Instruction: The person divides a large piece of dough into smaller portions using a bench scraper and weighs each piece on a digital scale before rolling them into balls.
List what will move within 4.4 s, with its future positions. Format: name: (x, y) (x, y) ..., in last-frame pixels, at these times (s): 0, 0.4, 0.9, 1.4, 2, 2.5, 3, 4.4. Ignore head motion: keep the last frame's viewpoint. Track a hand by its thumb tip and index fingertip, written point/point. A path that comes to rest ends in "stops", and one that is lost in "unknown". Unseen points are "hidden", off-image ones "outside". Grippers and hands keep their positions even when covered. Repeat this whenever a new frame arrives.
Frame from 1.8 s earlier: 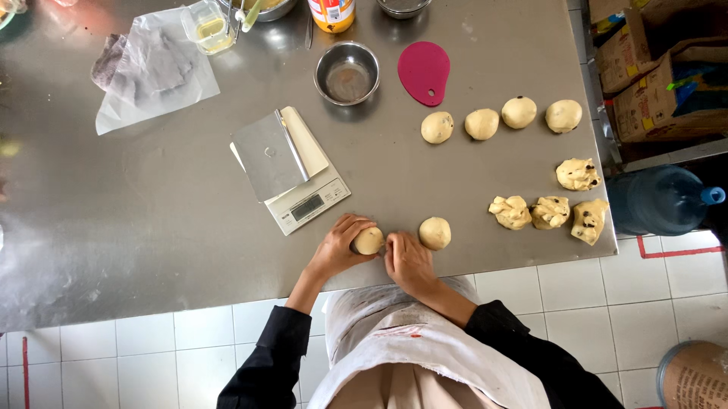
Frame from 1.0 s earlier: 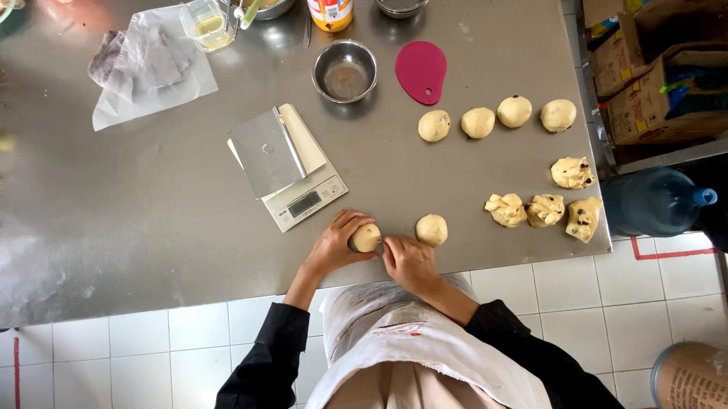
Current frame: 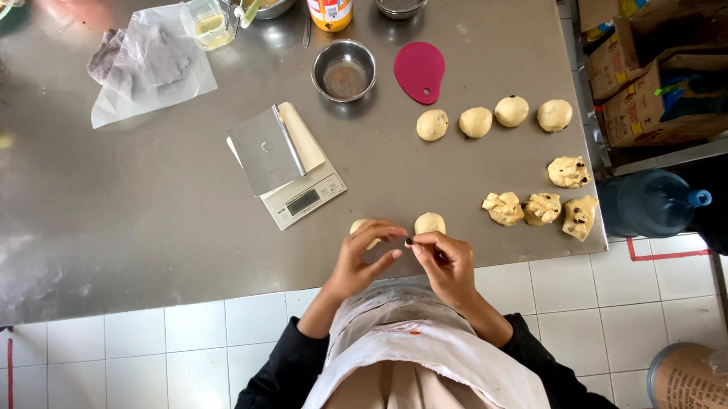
smooth dough ball: (363, 232) (363, 232) (363, 232) (369, 235) (376, 252) (370, 243) (370, 240) (458, 157)
smooth dough ball: (429, 227) (429, 227) (429, 227) (429, 227) (421, 234) (420, 234) (419, 234) (486, 159)
left hand: (398, 255)/(401, 235) (401, 261)/(402, 247) (341, 233)/(338, 226) (375, 250)/(356, 237) (398, 273)/(385, 232) (387, 244)/(378, 216) (383, 243)/(383, 224) (456, 182)/(446, 138)
right hand: (417, 244)/(413, 246) (411, 257)/(409, 253) (431, 239)/(423, 231) (471, 222)/(467, 216) (396, 239)/(408, 216) (403, 239)/(408, 216) (399, 237)/(405, 221) (492, 177)/(496, 137)

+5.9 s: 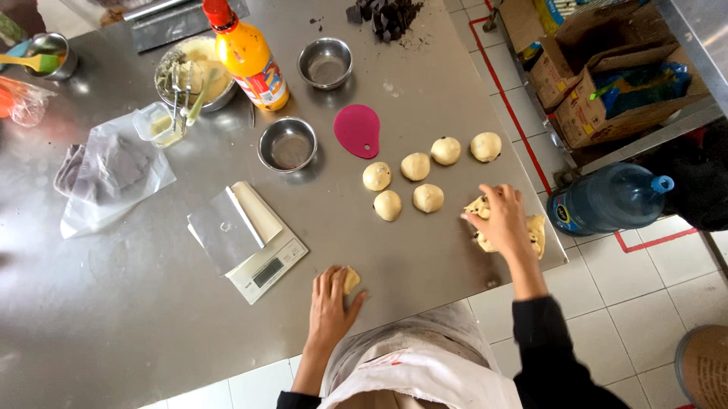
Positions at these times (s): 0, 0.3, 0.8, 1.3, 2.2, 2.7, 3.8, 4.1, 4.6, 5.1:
chocolate chip dough piece: (346, 279) (348, 279) (348, 258) (358, 266) hidden hidden (349, 289) (357, 300) (349, 299) (347, 300)
chocolate chip dough piece: (481, 210) (489, 203) (394, 260) (390, 268) (384, 282) hidden (414, 290) (398, 313) (406, 311) (409, 306)
left hand: (360, 290)/(344, 267) (360, 284)/(351, 260) (364, 263)/(356, 254) (366, 259)/(356, 252) (373, 268)/(365, 264) (371, 283)/(365, 275) (358, 291)/(344, 277) (363, 302)/(359, 293) (356, 300)/(349, 288) (355, 308)/(351, 294)
right hand: (466, 210)/(481, 185) (488, 195)/(491, 179) (384, 254)/(397, 241) (376, 275)/(382, 264) (384, 283)/(390, 267) (385, 293)/(391, 280) (408, 285)/(415, 274) (391, 310)/(397, 294) (400, 307)/(406, 293) (405, 306)/(412, 288)

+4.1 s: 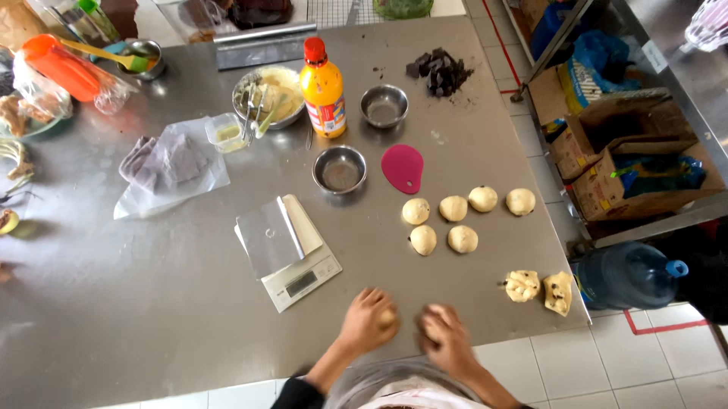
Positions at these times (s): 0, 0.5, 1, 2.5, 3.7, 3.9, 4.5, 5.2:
chocolate chip dough piece: (384, 316) (377, 313) (375, 313) (375, 282) (364, 315) (382, 297) (437, 263) (495, 226)
chocolate chip dough piece: (433, 329) (443, 328) (446, 324) (440, 286) (439, 315) (464, 313) (524, 218) (529, 225)
chocolate chip dough piece: (521, 285) (521, 285) (521, 285) (521, 285) (521, 285) (521, 285) (521, 285) (519, 264)
left hand: (392, 318)/(388, 308) (386, 315)/(380, 301) (385, 322)/(382, 307) (387, 287)/(383, 268) (371, 336)/(382, 302) (395, 311)/(394, 273) (486, 241)/(499, 207) (527, 272)/(522, 236)
right hand: (419, 329)/(426, 314) (428, 327)/(436, 314) (434, 327)/(443, 310) (419, 287)/(431, 271) (439, 337)/(420, 310) (474, 325)/(453, 302) (527, 241)/(522, 205) (545, 253)/(544, 216)

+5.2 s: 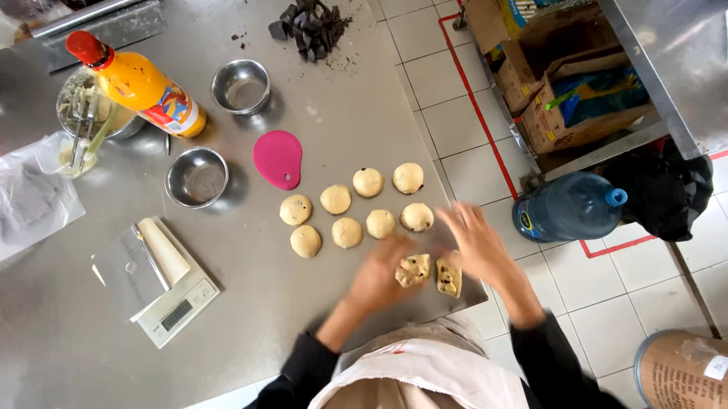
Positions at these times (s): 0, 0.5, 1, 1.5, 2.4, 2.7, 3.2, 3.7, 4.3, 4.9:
chocolate chip dough piece: (413, 270) (382, 289) (270, 309) (269, 323) (263, 334) (290, 316) (299, 321) (282, 325) (272, 316) (283, 288)
chocolate chip dough piece: (449, 276) (451, 261) (343, 316) (360, 308) (354, 329) (348, 332) (339, 338) (330, 343) (349, 327) (323, 304)
left hand: (418, 280)/(410, 241) (378, 295)/(382, 278) (275, 306)/(267, 296) (275, 324)/(264, 308) (269, 347)/(263, 329) (294, 321)/(289, 313) (302, 325)/(294, 318) (287, 328)/(280, 319) (279, 322)/(267, 306) (288, 290)/(280, 286)
right hand: (439, 255)/(435, 213) (453, 260)/(455, 242) (326, 314)/(335, 302) (347, 303)/(358, 296) (340, 335)/(350, 320) (306, 332)/(306, 321) (310, 341)/(313, 332) (319, 343)/(320, 328) (333, 333)/(337, 321) (308, 308)/(317, 294)

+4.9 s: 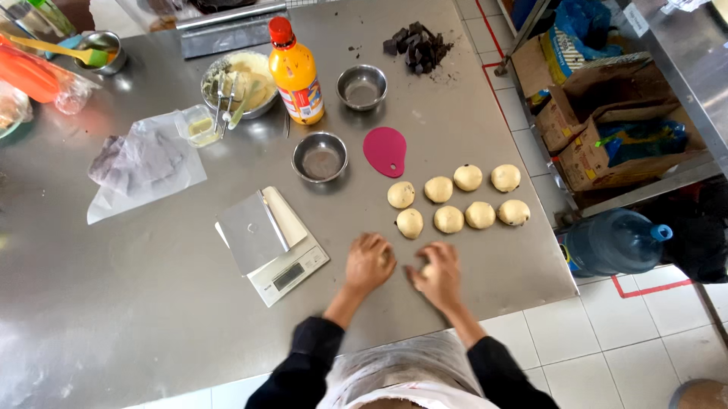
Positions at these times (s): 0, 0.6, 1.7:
chocolate chip dough piece: (382, 259) (388, 267) (379, 284)
chocolate chip dough piece: (427, 273) (415, 281) (436, 302)
left hand: (391, 259)/(385, 255) (394, 263)/(390, 261) (385, 294)/(383, 277)
right hand: (410, 277)/(420, 264) (405, 277)/(410, 270) (420, 303)/(425, 292)

